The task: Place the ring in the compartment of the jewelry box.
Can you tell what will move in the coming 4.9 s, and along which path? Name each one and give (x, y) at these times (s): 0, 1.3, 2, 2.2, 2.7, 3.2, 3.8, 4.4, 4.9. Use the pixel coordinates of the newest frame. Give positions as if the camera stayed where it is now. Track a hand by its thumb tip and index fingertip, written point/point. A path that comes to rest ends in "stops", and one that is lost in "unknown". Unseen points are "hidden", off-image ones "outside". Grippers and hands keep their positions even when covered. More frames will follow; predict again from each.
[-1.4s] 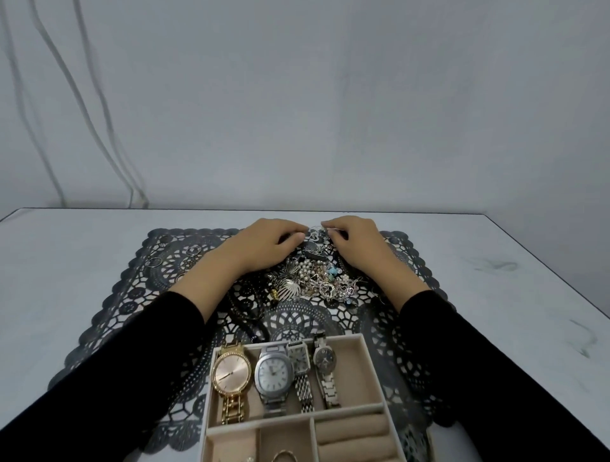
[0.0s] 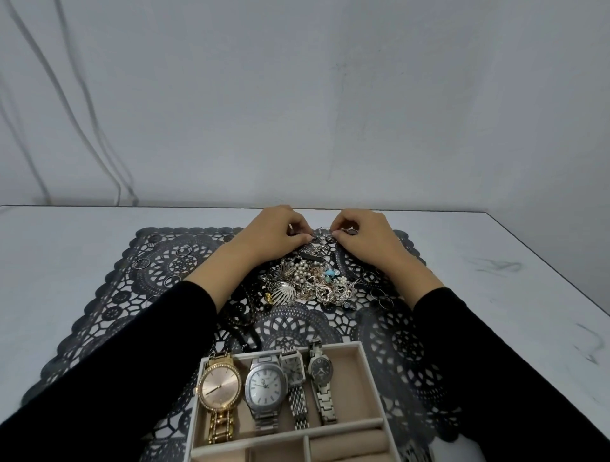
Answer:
silver ring with ornament: (327, 233) (331, 235) (327, 238) (325, 257) (306, 389) outside outside outside outside
small silver heart earring: (316, 233) (301, 237) (261, 248) (241, 278) (206, 416) (204, 457) outside outside outside
left hand: (312, 236)/(311, 234) (293, 231)/(296, 232) (252, 245)/(251, 244) (232, 280)/(231, 274) (191, 429)/(190, 427) outside outside outside outside
right hand: (336, 230)/(331, 230) (343, 230)/(336, 231) (336, 232)/(335, 225) (329, 252)/(332, 250) (308, 397)/(305, 377) outside/(283, 451) outside (387, 382)/(374, 350) (387, 393)/(384, 353)

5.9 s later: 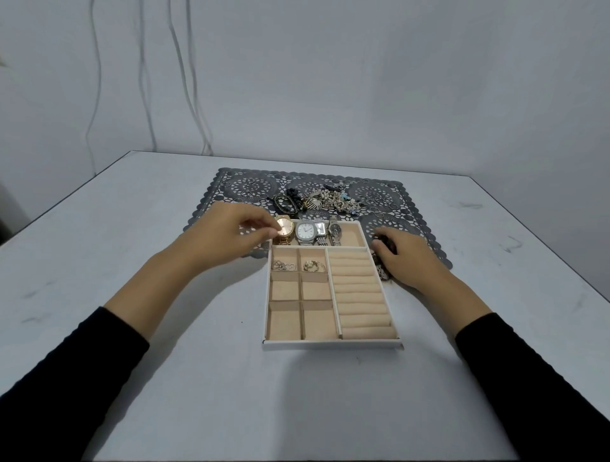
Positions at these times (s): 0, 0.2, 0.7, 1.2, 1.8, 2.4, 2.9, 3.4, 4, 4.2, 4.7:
silver shell-shaped earring: (312, 203) (312, 203) (312, 203) (312, 203) (312, 203) (312, 203) (311, 202) (311, 202) (312, 199) (312, 194) (308, 188)
left hand: (275, 230)/(280, 229) (266, 206)/(272, 203) (287, 198)/(293, 190) (294, 194)/(302, 187) (298, 194)/(306, 193) (308, 192)/(312, 191) (309, 200)/(309, 197) (309, 201)/(310, 195) (313, 204)/(312, 197) (309, 193)/(311, 193) (306, 185)/(309, 185)
right hand: (375, 239)/(374, 229) (382, 221)/(380, 214) (351, 195)/(350, 186) (344, 190)/(338, 190) (340, 196)/(336, 195) (337, 192)/(331, 192) (323, 194)/(315, 191) (323, 187)/(320, 185) (332, 195)/(329, 194) (330, 193)/(327, 193) (330, 198)/(326, 189)

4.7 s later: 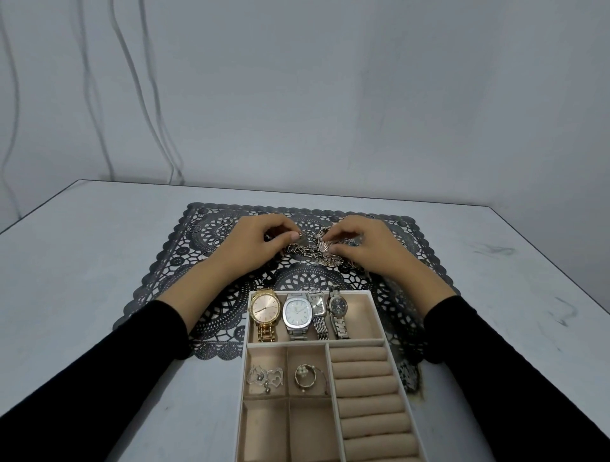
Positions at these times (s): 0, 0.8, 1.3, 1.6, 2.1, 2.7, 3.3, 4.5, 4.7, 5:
silver shell-shaped earring: (300, 238) (282, 226) (254, 269) (251, 313) (255, 316) (261, 329) (260, 329) (270, 370) (271, 367) (268, 371)
silver shell-shaped earring: (324, 244) (333, 219) (336, 254) (324, 322) (309, 373) stops
left hand: (297, 234)/(301, 234) (273, 221)/(275, 217) (244, 269)/(248, 261) (238, 315)/(244, 307) (240, 319)/(248, 307) (248, 329)/(254, 317) (247, 332)/(254, 324) (266, 362)/(278, 367) (266, 365)/(277, 363) (264, 360)/(275, 356)
right hand: (328, 249)/(324, 238) (344, 223)/(340, 209) (359, 266)/(352, 244) (341, 327)/(331, 308) (318, 363)/(309, 365) (308, 368)/(295, 365) (392, 314)/(387, 292) (387, 323)/(382, 306) stops

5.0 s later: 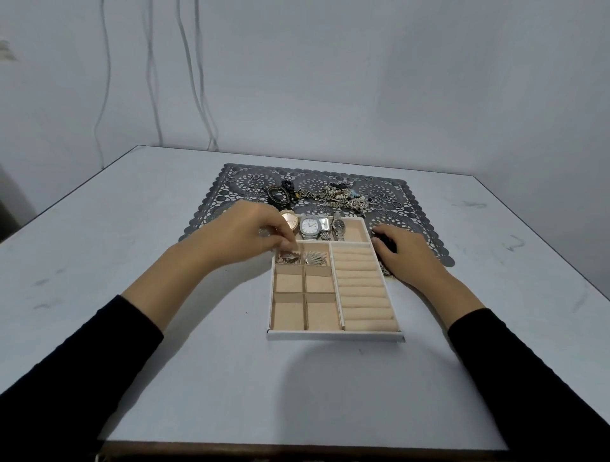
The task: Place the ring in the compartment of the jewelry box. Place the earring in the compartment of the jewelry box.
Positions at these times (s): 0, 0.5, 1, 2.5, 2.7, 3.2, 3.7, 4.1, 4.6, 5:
chain bracelet with black plate: hidden hidden (339, 183) (343, 178) (346, 171) (345, 163) (346, 147) (340, 116) (338, 95) (331, 129)
pearl bracelet with black charm: hidden hidden hidden (331, 189) (332, 188) (332, 172) (322, 161) (307, 141) (293, 135) (275, 171)
left hand: (288, 244)/(295, 241) (268, 190)/(275, 185) (296, 192)/(301, 184) (329, 187)/(332, 186) (329, 186)/(331, 185) (330, 159)/(331, 159) (320, 134)/(322, 134) (308, 101)/(310, 102) (289, 82)/(293, 81) (272, 116)/(277, 113)
right hand: (374, 238)/(371, 230) (388, 202)/(384, 195) (353, 186)/(352, 181) (348, 178)/(346, 177) (351, 172)/(347, 169) (346, 164)/(347, 161) (353, 140)/(350, 139) (347, 107)/(346, 100) (347, 76)/(347, 66) (343, 111)/(341, 99)

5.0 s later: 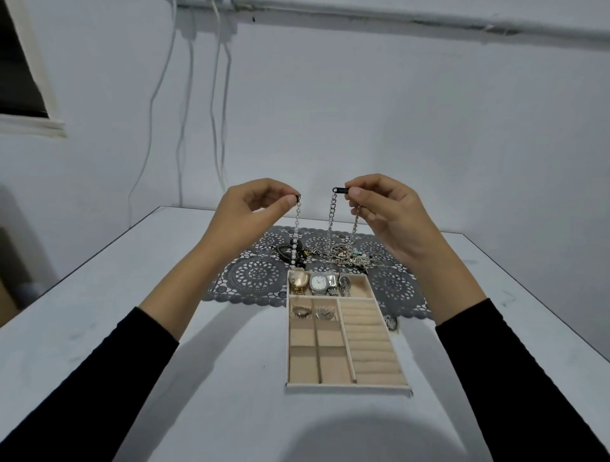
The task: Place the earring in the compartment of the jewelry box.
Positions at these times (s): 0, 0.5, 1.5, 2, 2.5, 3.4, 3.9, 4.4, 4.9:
chain bracelet with black plate: (341, 210) (341, 260) (334, 303) (329, 318) (329, 330) (330, 340) stops
pearl bracelet with black charm: (295, 240) (284, 260) (279, 270) (282, 284) (284, 284) (282, 282) (280, 283) (283, 285) (287, 285)
left hand: (294, 198)/(297, 195) (282, 220)/(286, 216) (271, 238)/(273, 234) (278, 253)/(283, 249) (278, 254)/(284, 250) (277, 252)/(280, 248) (278, 252)/(282, 249) (280, 254)/(284, 249) (286, 253)/(289, 248)
right hand: (350, 195)/(348, 187) (351, 240)/(347, 234) (342, 281)/(337, 276) (335, 297)/(330, 292) (334, 312)/(326, 309) (335, 326)/(325, 331) (331, 330)/(324, 330) (329, 322)/(321, 323) (386, 296)/(383, 280)

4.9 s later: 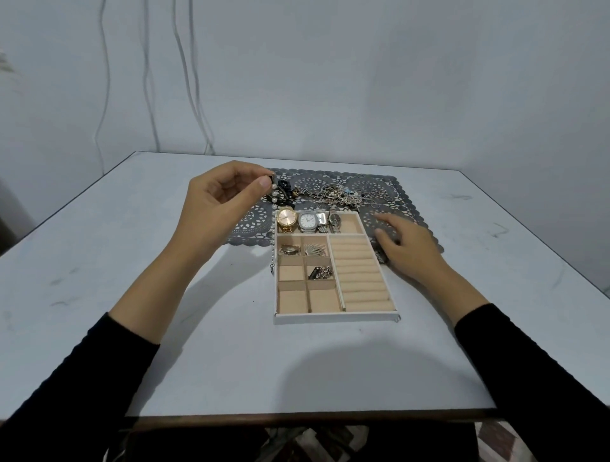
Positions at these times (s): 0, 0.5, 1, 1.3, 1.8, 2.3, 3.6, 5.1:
pearl bracelet with black charm: (274, 222) (292, 217) (288, 229) (292, 264) (291, 270) (293, 272) (291, 281) (291, 281)
left hand: (268, 181)/(271, 175) (286, 174)/(289, 168) (286, 192)/(290, 185) (291, 229)/(297, 225) (291, 259)/(303, 257) (294, 266)/(302, 264) (276, 190)/(280, 182) (275, 180)/(279, 179)
right hand: (378, 230)/(375, 214) (378, 241)/(375, 232) (378, 240)/(376, 236) (378, 240)/(375, 234) (378, 239)/(375, 234) (378, 240)/(375, 233) (314, 187)/(311, 179) (295, 184)/(289, 182)

